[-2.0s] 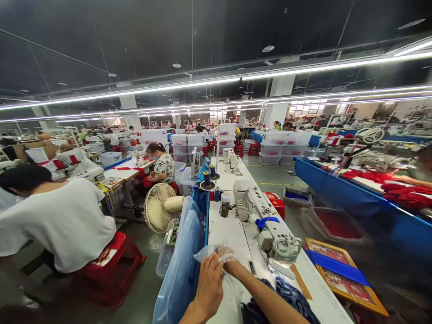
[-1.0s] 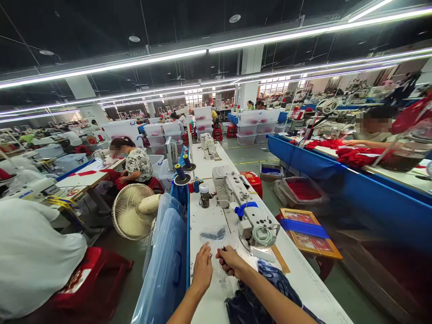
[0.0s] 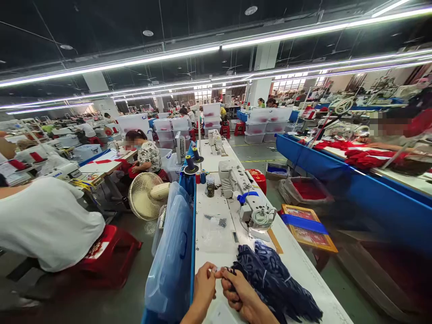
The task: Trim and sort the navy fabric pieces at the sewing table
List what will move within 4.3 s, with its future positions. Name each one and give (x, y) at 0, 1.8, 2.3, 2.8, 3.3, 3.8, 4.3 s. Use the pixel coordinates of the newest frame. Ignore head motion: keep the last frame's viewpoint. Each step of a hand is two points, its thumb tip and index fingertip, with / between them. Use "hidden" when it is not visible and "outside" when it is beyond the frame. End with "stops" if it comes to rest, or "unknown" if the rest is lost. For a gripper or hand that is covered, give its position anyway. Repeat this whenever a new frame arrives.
small clear bag of black pieces: (216, 273) (224, 276) (222, 276) (223, 272) (222, 273) (210, 270) (191, 276)
bundle of navy fabric strips: (260, 287) hidden (252, 293) (251, 290) (252, 293) (250, 301) (263, 306)
left hand: (212, 270)/(217, 272) (218, 282)/(222, 280) (218, 283)/(220, 276) (217, 275)/(221, 275) (218, 274)/(222, 274) (209, 267)/(214, 268) (185, 272)/(188, 274)

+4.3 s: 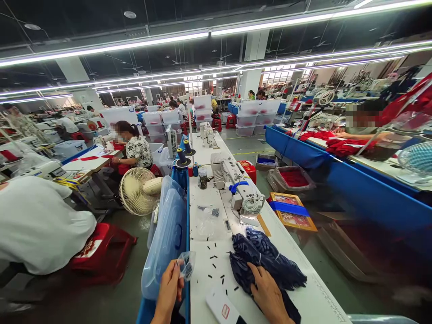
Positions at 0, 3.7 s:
bundle of navy fabric strips: (253, 283) (250, 269)
right hand: (258, 282)/(248, 263) (226, 272)/(215, 259)

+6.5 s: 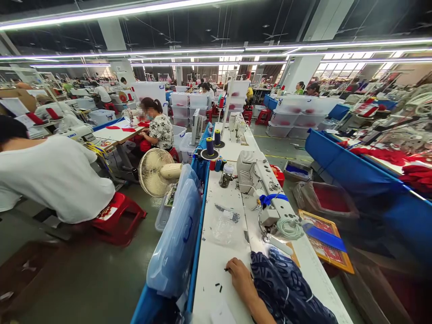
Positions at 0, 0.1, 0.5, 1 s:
right hand: (233, 268)/(226, 270) (234, 269)/(226, 270) (245, 260)/(240, 259) (255, 271)/(251, 271)

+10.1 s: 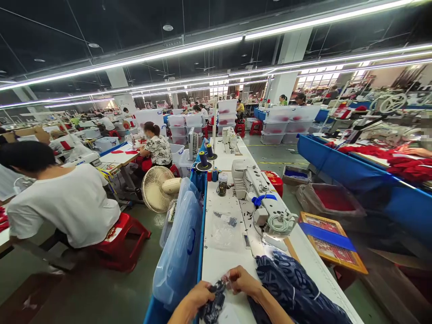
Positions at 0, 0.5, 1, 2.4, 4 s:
left hand: (219, 288)/(214, 295) (222, 284)/(219, 286) unknown
right hand: (222, 285)/(225, 285) (219, 288)/(226, 288) (224, 287)/(229, 289) (227, 286)/(222, 285) (244, 237)/(243, 238)

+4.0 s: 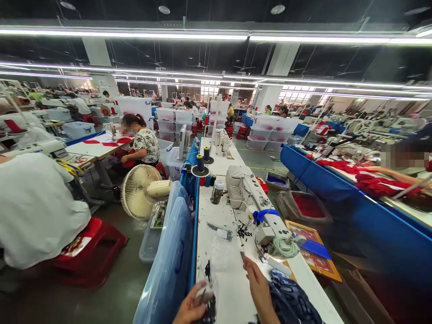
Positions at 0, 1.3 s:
right hand: (245, 262)/(240, 259) (274, 242)/(268, 235)

